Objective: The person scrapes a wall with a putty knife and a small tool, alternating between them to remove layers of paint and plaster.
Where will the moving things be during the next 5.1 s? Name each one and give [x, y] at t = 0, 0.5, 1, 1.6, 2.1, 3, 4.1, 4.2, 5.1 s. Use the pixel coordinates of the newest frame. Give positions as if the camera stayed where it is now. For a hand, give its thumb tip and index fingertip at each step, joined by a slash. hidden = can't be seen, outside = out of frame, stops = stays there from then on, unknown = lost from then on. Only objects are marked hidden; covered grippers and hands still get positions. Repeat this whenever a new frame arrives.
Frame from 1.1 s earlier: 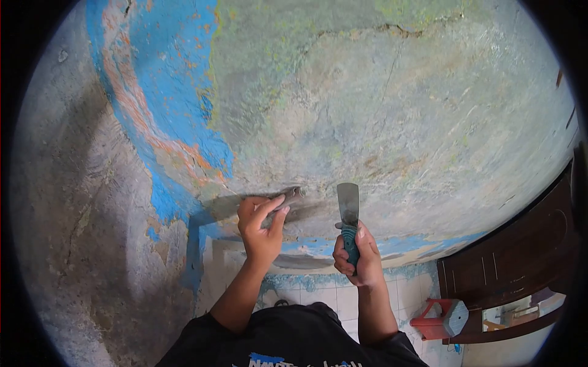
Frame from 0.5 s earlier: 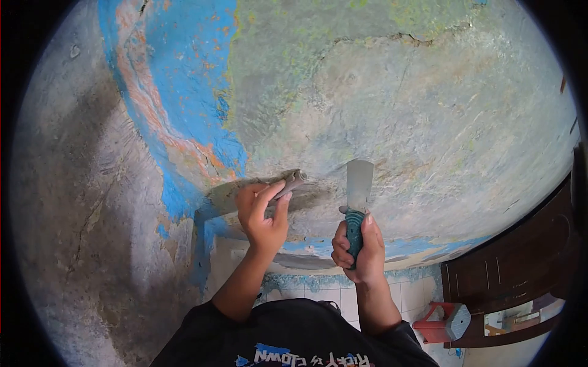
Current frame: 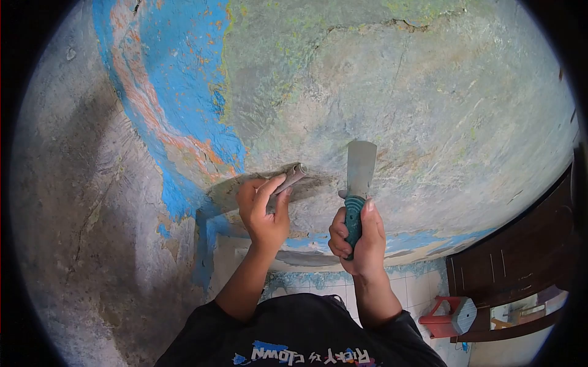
putty knife with teal handle: [356, 196] [356, 206] [350, 209] [278, 196] [271, 195] [256, 177] [268, 205] [287, 198] [298, 176]
small gray sandpaper roll: [288, 180] [287, 179] [268, 184] [213, 177] stops
left hand: [287, 191]/[282, 178] [287, 191]/[281, 179] [267, 194]/[260, 183] [215, 186]/[206, 175] [216, 180]/[206, 170] stops
right hand: [371, 199]/[343, 195] [371, 206]/[345, 205] [365, 209]/[339, 209] [288, 194]/[273, 201] [279, 195]/[265, 198] [261, 186]/[252, 183] [271, 211]/[269, 209] [293, 206]/[286, 204] [310, 177]/[297, 184]

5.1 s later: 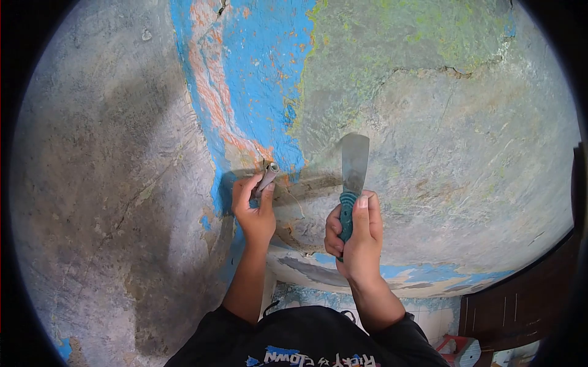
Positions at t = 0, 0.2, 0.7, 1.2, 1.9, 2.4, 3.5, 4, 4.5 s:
putty knife with teal handle: [350, 193] [350, 189] [348, 189] [351, 195] [359, 250] [398, 249] [402, 237] [398, 243] [384, 270]
small gray sandpaper roll: [266, 179] [266, 179] [267, 179] [267, 179] [281, 201] [351, 225] [346, 217] [347, 216] [336, 224]
left hand: [269, 185]/[261, 175] [270, 186]/[262, 175] [270, 185]/[262, 176] [270, 186]/[262, 175] [285, 209]/[277, 199] [350, 232]/[348, 220] [347, 222]/[343, 213] [349, 221]/[345, 212] [337, 233]/[332, 225]
right hand: [361, 195]/[348, 199] [362, 192]/[349, 197] [363, 191]/[349, 194] [365, 194]/[349, 192] [374, 250]/[358, 247] [407, 254]/[396, 250] [408, 241]/[399, 239] [404, 245]/[396, 241] [385, 280]/[380, 271]

